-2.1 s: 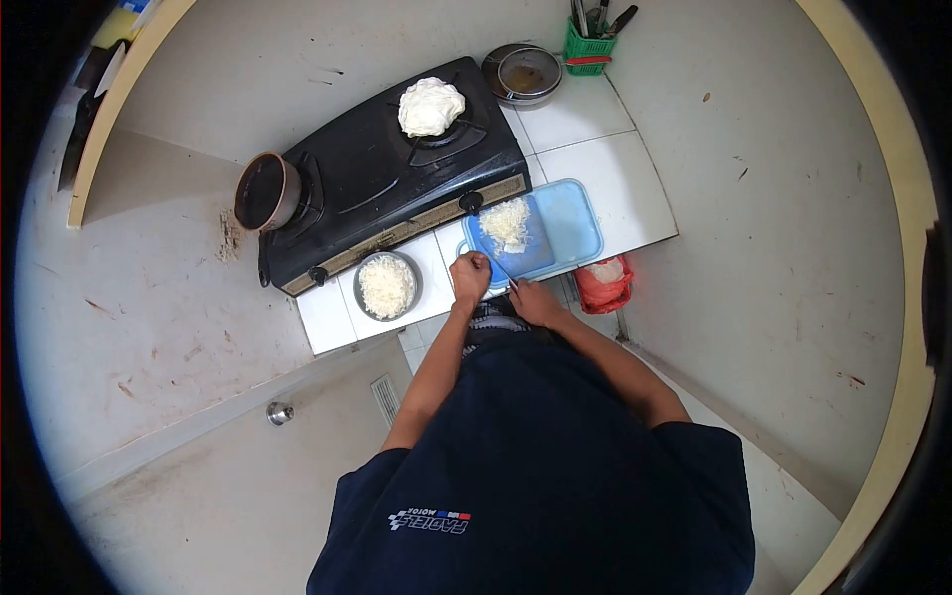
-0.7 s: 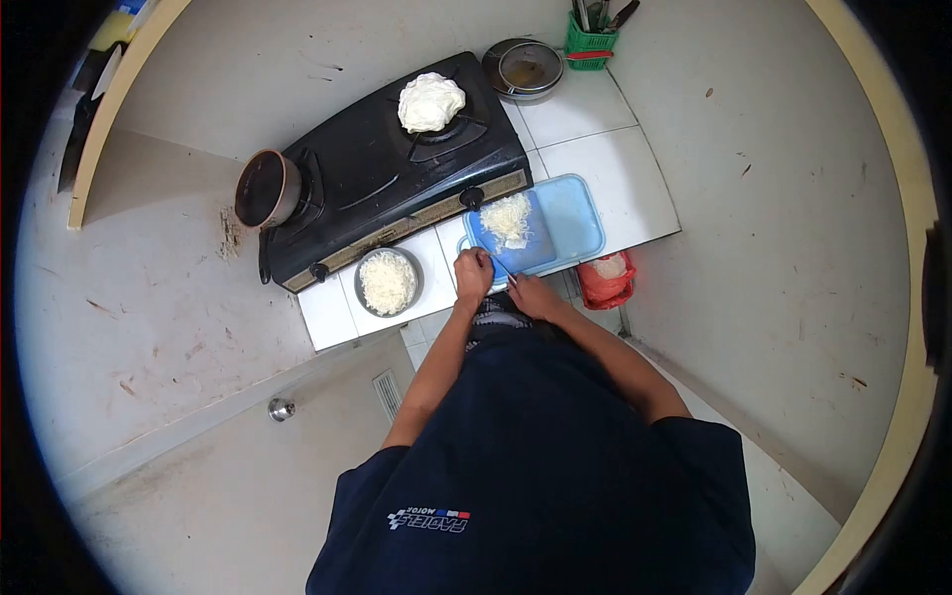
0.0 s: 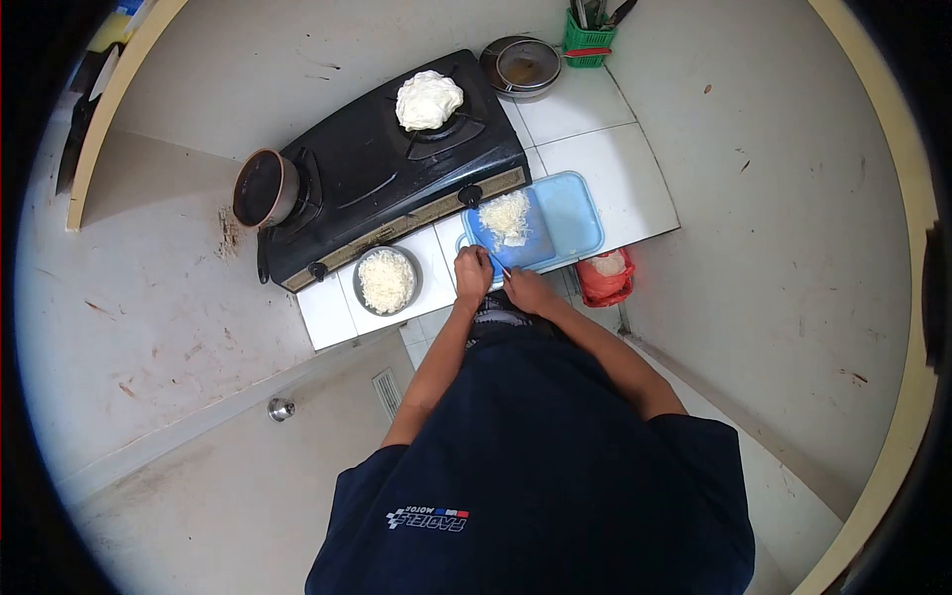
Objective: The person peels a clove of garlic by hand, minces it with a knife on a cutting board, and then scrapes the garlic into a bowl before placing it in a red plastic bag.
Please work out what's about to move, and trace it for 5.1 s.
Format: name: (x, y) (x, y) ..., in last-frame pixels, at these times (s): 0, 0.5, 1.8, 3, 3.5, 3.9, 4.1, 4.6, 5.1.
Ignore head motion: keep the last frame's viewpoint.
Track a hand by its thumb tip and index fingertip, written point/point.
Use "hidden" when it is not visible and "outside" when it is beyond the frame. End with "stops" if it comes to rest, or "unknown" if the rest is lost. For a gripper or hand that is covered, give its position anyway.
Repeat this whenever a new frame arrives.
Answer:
kitchen knife with dark red handle: (495, 262) (505, 263) (516, 246) (578, 258) (578, 247) (570, 236) (566, 232) (560, 220) (560, 220)
small white cabbage leaf piece: hidden hidden hidden (512, 233) (508, 229) (499, 231) (500, 235) (525, 251) (516, 250)
left hand: (481, 253)/(483, 253) (483, 255)/(482, 254) (473, 268)/(474, 255) (514, 245)/(520, 234) (504, 227)/(506, 222) (496, 232)/(500, 223) (498, 236)/(500, 229) (524, 255)/(520, 234) (507, 247)/(506, 239)
right hand: (505, 282)/(516, 281) (512, 284)/(522, 279) (522, 261)/(534, 258) (588, 282)/(596, 277) (583, 271)/(592, 269) (576, 262)/(587, 254) (575, 260)/(585, 250) (536, 244)/(535, 244) (526, 254)/(526, 250)

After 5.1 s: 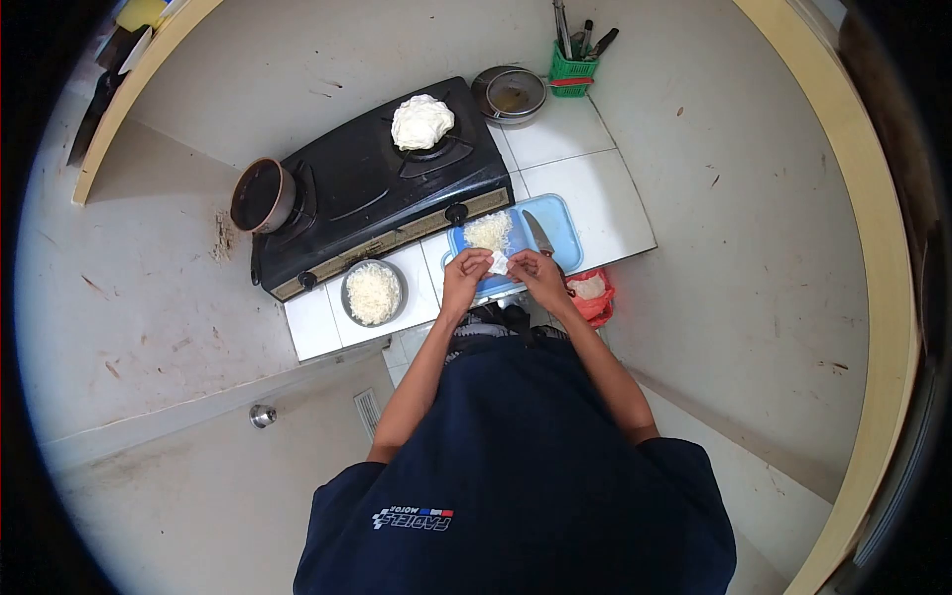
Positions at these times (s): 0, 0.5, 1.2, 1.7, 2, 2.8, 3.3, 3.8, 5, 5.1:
left hand: (490, 260)/(489, 253) (500, 264)/(500, 252) (512, 277)/(508, 254) (507, 275)/(506, 257) (509, 275)/(509, 258) (509, 271)/(511, 265) (507, 271)/(510, 267) (509, 273)/(513, 272) (504, 265)/(502, 265) (503, 262)/(502, 263)

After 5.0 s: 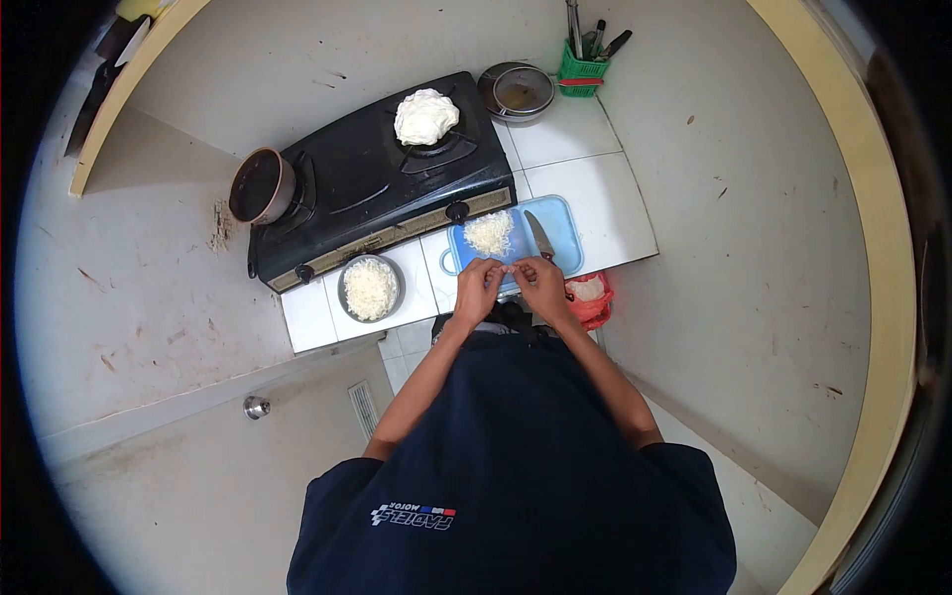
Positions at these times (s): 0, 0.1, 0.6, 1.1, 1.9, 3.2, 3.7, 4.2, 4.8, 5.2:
small white cabbage leaf piece: (507, 266) (506, 265) (507, 266) (509, 266) (509, 271) (507, 267) (503, 269) (503, 269) (480, 268) (476, 273)
left hand: (504, 268)/(502, 267) (503, 265)/(502, 265) (505, 265)/(510, 266) (501, 268)/(506, 265) (499, 270)/(502, 265) (498, 272)/(497, 266) (500, 270)/(501, 265) (502, 269)/(501, 264) (482, 272)/(480, 263) (477, 278)/(481, 263)
right hand: (514, 270)/(517, 266) (512, 268)/(515, 263) (515, 270)/(514, 260) (513, 271)/(511, 260) (513, 276)/(512, 268) (517, 265)/(519, 259) (510, 271)/(510, 264) (508, 269)/(508, 265) (542, 266)/(554, 255) (554, 273)/(557, 257)

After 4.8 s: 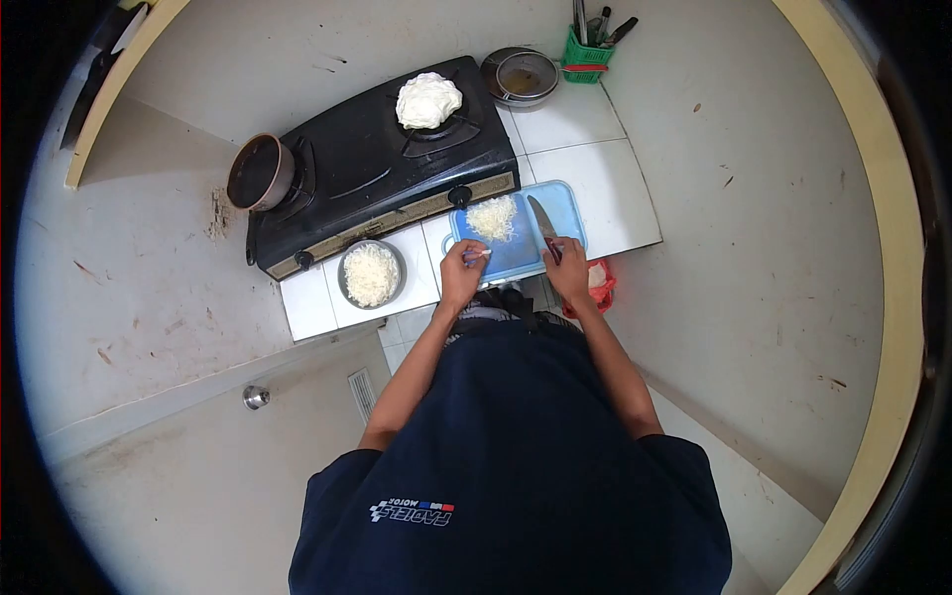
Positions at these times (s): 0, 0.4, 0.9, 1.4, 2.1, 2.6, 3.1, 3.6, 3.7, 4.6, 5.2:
kitchen knife with dark red handle: (547, 229) (548, 231) (540, 237) (533, 241) (497, 264) (490, 260) (495, 265) (497, 267) (493, 259) stops
right hand: (546, 252)/(557, 240) (558, 259)/(561, 243) (551, 266)/(557, 253) (545, 268)/(550, 258) (508, 284)/(519, 282) (499, 281)/(511, 281) (503, 285)/(514, 284) (505, 286)/(516, 286) (502, 282)/(513, 282) (501, 285)/(513, 284) (494, 281)/(505, 280)

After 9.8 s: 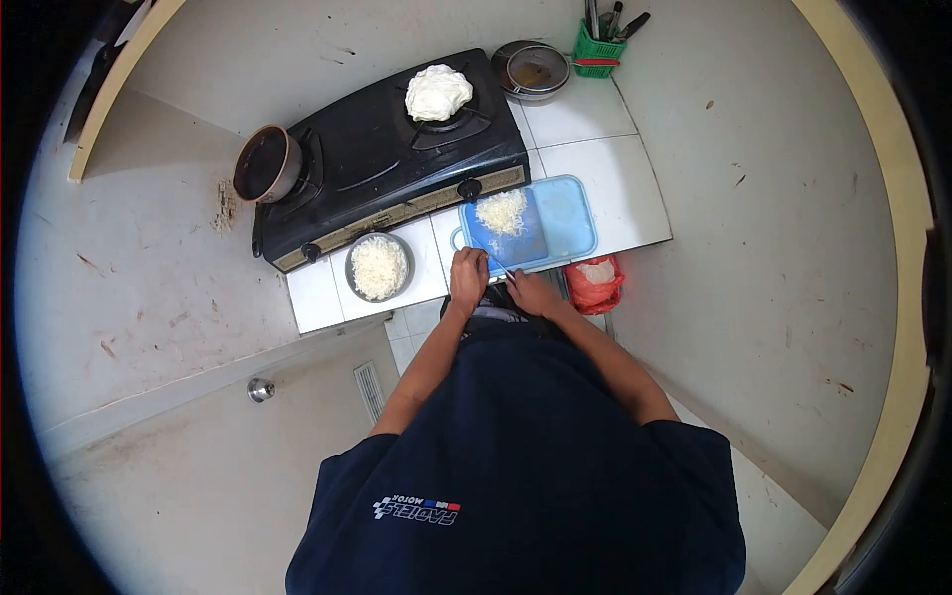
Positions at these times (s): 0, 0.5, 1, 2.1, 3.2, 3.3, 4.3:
kitchen knife with dark red handle: (498, 265) (501, 262) (496, 263) (509, 253) (541, 237) (548, 235) (610, 275)
left hand: (482, 257)/(484, 255) (482, 257)/(484, 255) (481, 256)/(483, 254) (476, 272)/(480, 261) (498, 254)/(511, 218) (493, 250)/(504, 215) (559, 245)/(561, 243)
right hand: (507, 283)/(519, 282) (511, 284)/(522, 280) (504, 280)/(515, 278) (515, 271)/(528, 269) (561, 249)/(561, 241) (568, 252)/(570, 244) (606, 286)/(610, 288)

